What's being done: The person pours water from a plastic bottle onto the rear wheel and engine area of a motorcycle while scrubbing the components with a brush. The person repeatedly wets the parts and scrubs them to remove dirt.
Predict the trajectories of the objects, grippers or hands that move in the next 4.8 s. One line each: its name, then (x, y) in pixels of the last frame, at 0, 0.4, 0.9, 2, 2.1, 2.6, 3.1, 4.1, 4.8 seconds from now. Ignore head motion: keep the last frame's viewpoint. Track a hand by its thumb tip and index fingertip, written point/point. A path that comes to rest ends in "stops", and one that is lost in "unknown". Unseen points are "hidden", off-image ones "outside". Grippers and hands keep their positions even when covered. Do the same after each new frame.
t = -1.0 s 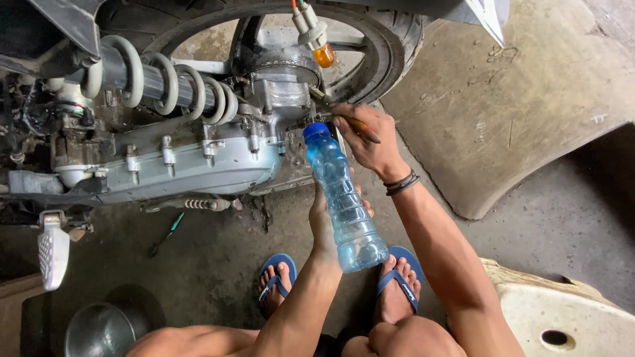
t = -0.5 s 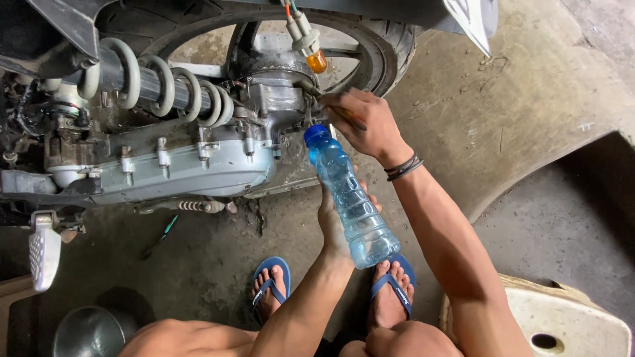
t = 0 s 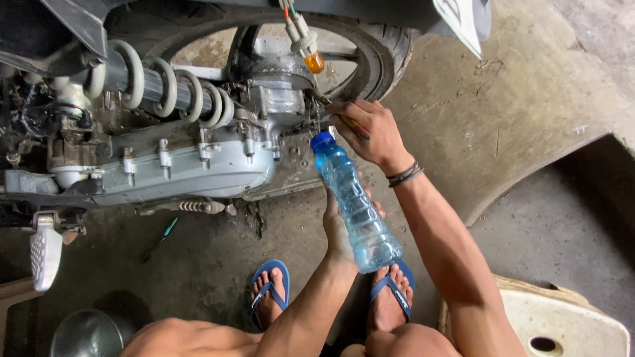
blue plastic water bottle: (354, 205) (344, 206) (338, 208) (327, 216) (325, 225) (325, 231) (299, 228) (56, 189) (36, 181)
wooden-handled paintbrush: (340, 114) (335, 122) (331, 135) (312, 153) (316, 155) (313, 145) (345, 129) (231, 154) (214, 136)
left hand: (327, 176)/(361, 172) (317, 181)/(349, 177) (312, 188)/(342, 188) (303, 200)/(330, 198) (304, 200)/(330, 197) (305, 212)/(325, 199) (259, 207)/(307, 208) (95, 167)/(115, 146) (70, 166)/(99, 138)
right hand: (331, 117)/(332, 115) (329, 121)/(326, 116) (319, 137)/(314, 129) (306, 155)/(300, 146) (309, 155)/(303, 145) (304, 141)/(304, 145) (325, 124)/(324, 126) (219, 164)/(219, 153) (205, 148)/(207, 138)

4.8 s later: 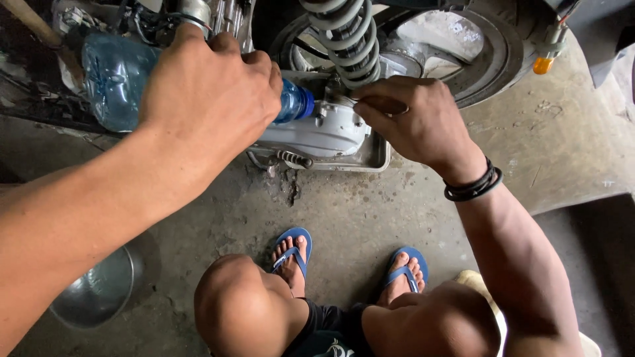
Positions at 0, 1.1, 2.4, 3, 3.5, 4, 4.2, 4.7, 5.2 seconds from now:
blue plastic water bottle: (189, 91) (124, 93) (193, 82) (185, 110) (304, 199) (317, 201) (323, 205) (344, 200) (355, 197)
wooden-handled paintbrush: (365, 100) (385, 107) (354, 116) (444, 143) (388, 156) (397, 159) (419, 129) (419, 121) (406, 143)
left hand: (228, 87)/(252, 68) (187, 88)/(187, 88) (229, 75)/(243, 78) (261, 128)/(255, 62) (312, 212)/(298, 164) (324, 207)/(319, 174) (334, 204)/(328, 175) (359, 193)/(355, 171) (374, 196)/(359, 171)
right hand: (354, 109)/(354, 100) (364, 108)/(362, 100) (347, 123)/(342, 109) (450, 139)/(443, 137) (391, 170)/(390, 159) (396, 164)/(393, 156) (418, 132)/(415, 125) (419, 126)/(416, 121) (408, 142)/(405, 138)

